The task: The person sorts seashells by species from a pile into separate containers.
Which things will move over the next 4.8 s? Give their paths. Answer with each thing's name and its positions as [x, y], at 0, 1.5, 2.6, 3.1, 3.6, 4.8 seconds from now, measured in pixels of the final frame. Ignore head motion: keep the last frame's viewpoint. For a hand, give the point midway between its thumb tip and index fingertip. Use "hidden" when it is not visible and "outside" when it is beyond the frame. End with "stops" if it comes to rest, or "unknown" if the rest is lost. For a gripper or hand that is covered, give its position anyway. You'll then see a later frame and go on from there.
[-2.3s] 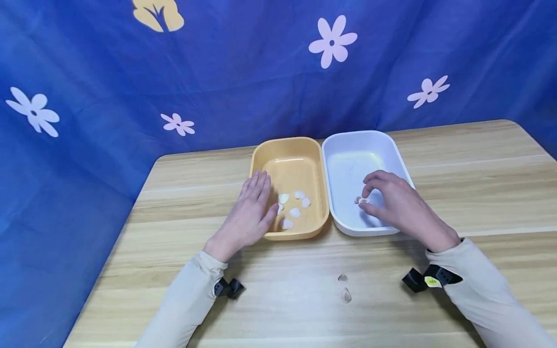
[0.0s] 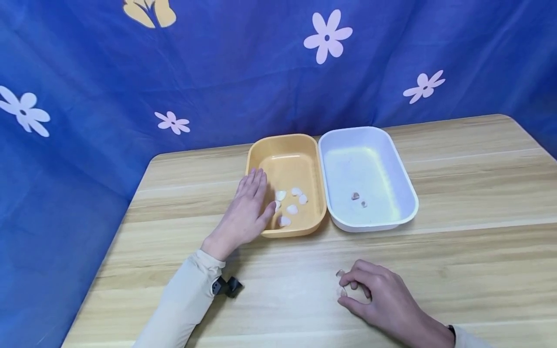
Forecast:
pinkish-brown and cream seashell: [342, 293] [343, 287] [353, 255] [366, 202] [365, 186] [363, 187]
left hand: [255, 187] [256, 187] [238, 178] stops
right hand: [326, 298] [325, 294] [337, 259] [352, 205] [351, 188] [362, 177]

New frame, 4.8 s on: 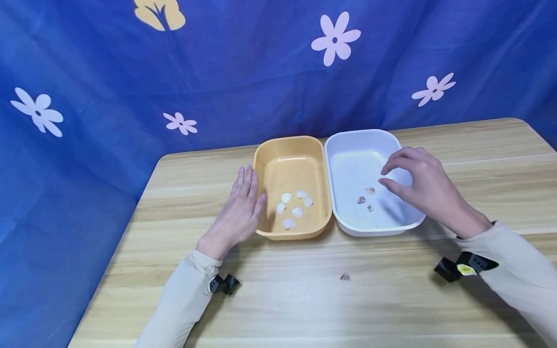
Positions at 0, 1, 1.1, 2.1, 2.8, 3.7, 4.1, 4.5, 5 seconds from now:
right hand: [368, 180] [336, 274] [332, 275] [328, 284] [328, 287] [330, 288] [330, 286] [332, 284] [330, 289]

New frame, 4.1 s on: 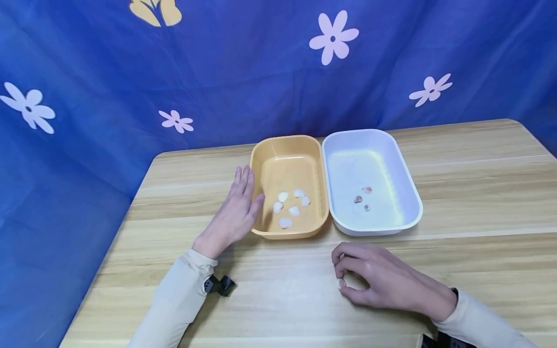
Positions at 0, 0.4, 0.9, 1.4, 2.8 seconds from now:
small brown seashell: [341, 283] [343, 281] [343, 287] [372, 210] [347, 194]
right hand: [327, 286] [329, 284] [327, 289] [358, 214] [344, 188]

